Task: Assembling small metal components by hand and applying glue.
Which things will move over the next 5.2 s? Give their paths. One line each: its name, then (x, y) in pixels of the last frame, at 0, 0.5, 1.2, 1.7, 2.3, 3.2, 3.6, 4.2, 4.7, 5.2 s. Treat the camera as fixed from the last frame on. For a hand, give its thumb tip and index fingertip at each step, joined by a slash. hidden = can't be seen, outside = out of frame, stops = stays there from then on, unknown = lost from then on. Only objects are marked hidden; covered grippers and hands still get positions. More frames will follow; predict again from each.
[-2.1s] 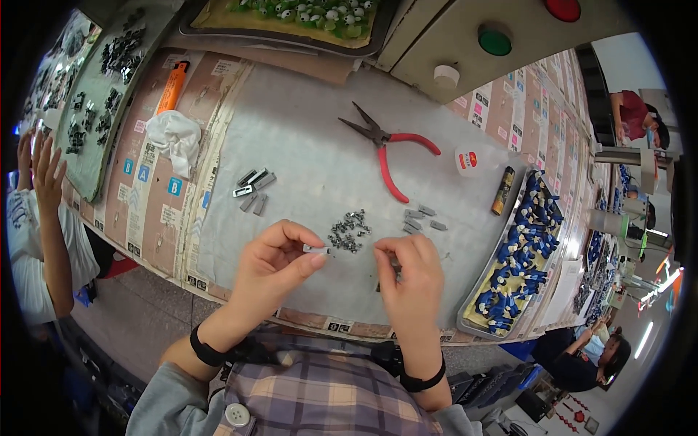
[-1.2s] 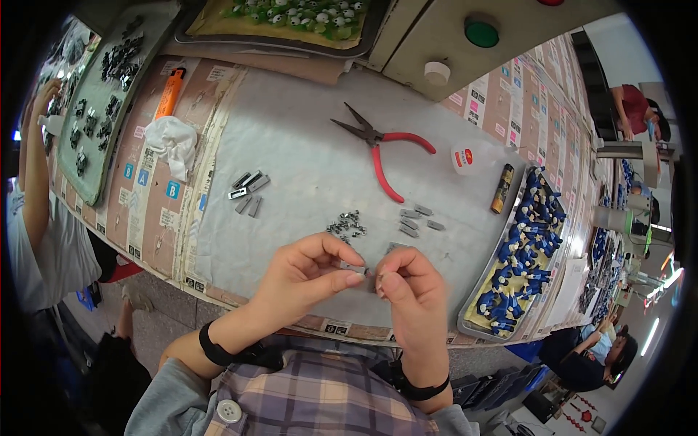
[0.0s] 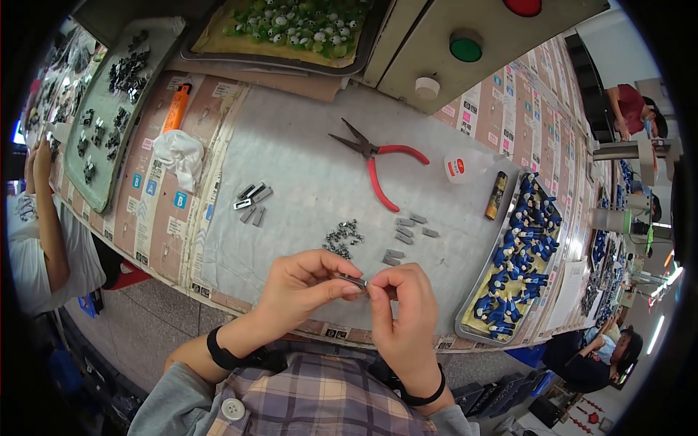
grey rectangular metal piece: (351, 280) (353, 286) (353, 288) (353, 293) (356, 296) (359, 302) (355, 302) (357, 315) (353, 317) (352, 317)
tiny dark metal part: (366, 284) (367, 286) (367, 296) (366, 301) (366, 302) hidden hidden hidden hidden hidden
left hand: (347, 287)/(353, 272) (351, 291)/(354, 276) (351, 290)/(357, 282) (349, 293)/(362, 282) (353, 297)/(365, 289) (352, 300)/(364, 298) (354, 304)/(360, 297) (356, 319)/(360, 306) (346, 312)/(355, 308) (344, 311)/(356, 311)
right hand: (370, 286)/(379, 282) (373, 289)/(379, 286) (374, 297)/(381, 295) (370, 301)/(379, 299) (371, 302)/(380, 299) unknown

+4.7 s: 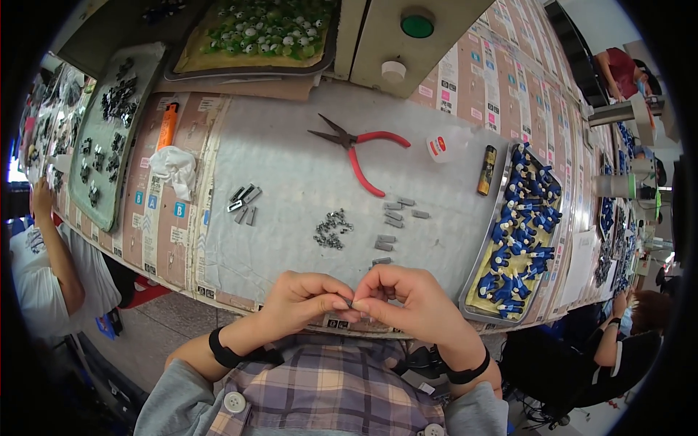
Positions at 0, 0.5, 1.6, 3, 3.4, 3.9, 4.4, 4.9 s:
grey rectangular metal piece: (349, 304) (349, 305) (345, 314) (326, 308) (321, 305) (317, 295) (305, 289) (296, 285)
tiny dark metal part: hidden hidden hidden hidden (361, 303) (349, 278) (333, 264) (327, 264)
left hand: (342, 300)/(351, 296) (339, 300)/(353, 299) (347, 317)/(350, 303) (316, 305)/(330, 303) (314, 307)/(312, 297) (316, 304)/(317, 285) (305, 301)/(304, 280) (293, 292)/(295, 275)
right hand: (362, 304)/(360, 298) (361, 302)/(359, 304) (362, 317)/(363, 310) (367, 301)/(365, 297) (365, 302)/(365, 297) (357, 282)/(361, 278) (347, 271)/(347, 265) (357, 276)/(347, 270)

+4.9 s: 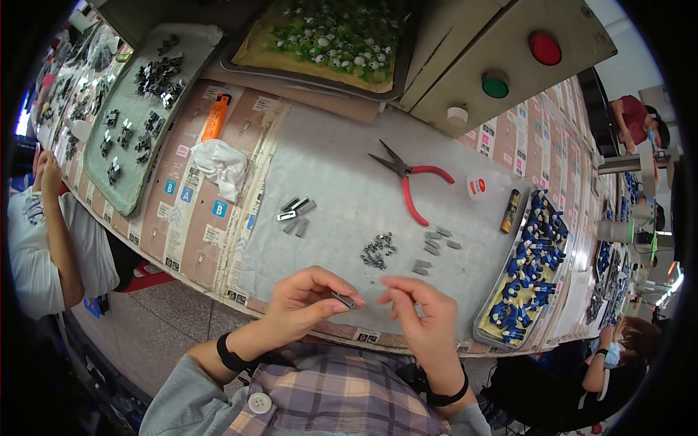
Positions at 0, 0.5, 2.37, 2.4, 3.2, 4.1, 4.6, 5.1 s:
grey rectangular metal piece: (344, 300) hidden hidden hidden hidden hidden hidden (321, 262)
black utility knife: hidden hidden hidden hidden hidden (101, 71) (385, 242) (470, 291)
left hand: (339, 306)/(344, 291) (346, 278)/(347, 269) (271, 352)/(281, 341) (264, 348)/(274, 338) (89, 131)/(104, 128) (101, 94)/(100, 94) (339, 305)/(336, 289) (320, 276)/(320, 257)
right hand: (398, 295)/(391, 289) (425, 292)/(421, 293) (281, 352)/(288, 352) (272, 353)/(279, 350) (272, 263)/(279, 273) (299, 269)/(307, 267) (341, 289)/(333, 260) (459, 318)/(448, 308)

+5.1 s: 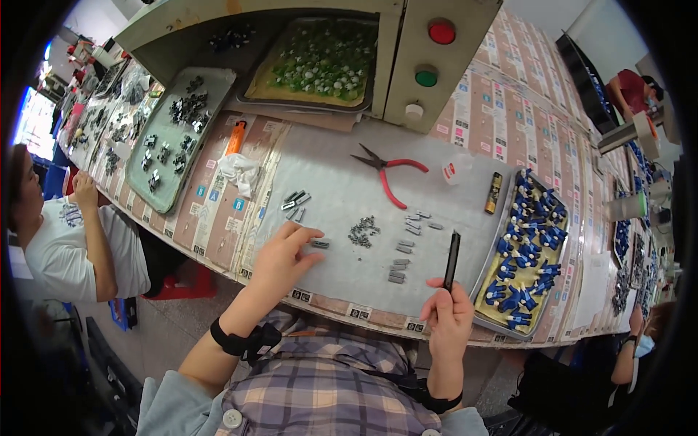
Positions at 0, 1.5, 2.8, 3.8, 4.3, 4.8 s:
grey rectangular metal piece: (318, 244) (364, 265) (370, 277) stops
black utility knife: (452, 265) (418, 273) (384, 283) stops
left hand: (318, 256)/(317, 240) (358, 262)/(372, 265) (363, 275)/(373, 279) stops
right hand: (442, 291)/(433, 283) (412, 292)/(408, 265) (387, 294)/(378, 260) stops

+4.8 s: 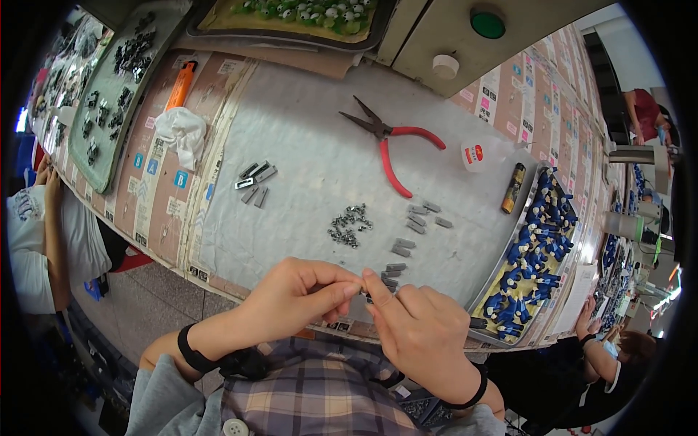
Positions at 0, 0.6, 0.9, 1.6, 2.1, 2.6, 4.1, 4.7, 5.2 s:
black utility knife: (371, 299) (374, 298) (371, 298) (374, 297) (369, 295) (368, 294) (376, 297) (372, 298) (399, 296)
right hand: (378, 310)/(374, 276) (377, 309)/(374, 275) (377, 307)/(372, 272) (378, 309)/(375, 275) (378, 303)/(373, 271) (375, 307)/(371, 273) (376, 307)/(372, 274) (377, 308)/(374, 276) (383, 305)/(387, 267)

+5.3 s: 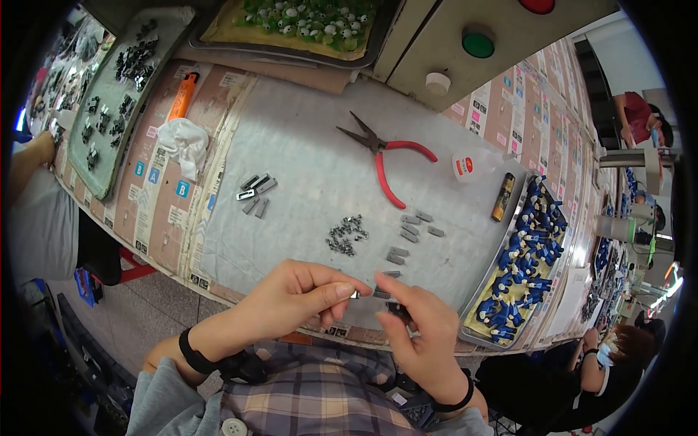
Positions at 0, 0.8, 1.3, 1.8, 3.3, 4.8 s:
grey rectangular metal piece: (353, 294) (335, 282) (275, 273) hidden hidden (292, 256)
black utility knife: (399, 311) (361, 315) (352, 282) (204, 215) (196, 226) (196, 226)
left hand: (349, 287)/(366, 290) (328, 284)/(353, 265) (261, 272)/(282, 246) (175, 269)/(186, 256) (347, 301)/(356, 251) (284, 256)/(287, 243)
right hand: (377, 317)/(381, 277) (365, 318)/(358, 271) (326, 276)/(316, 251) (188, 246)/(185, 196) (350, 263)/(364, 221) (518, 255)/(515, 261)

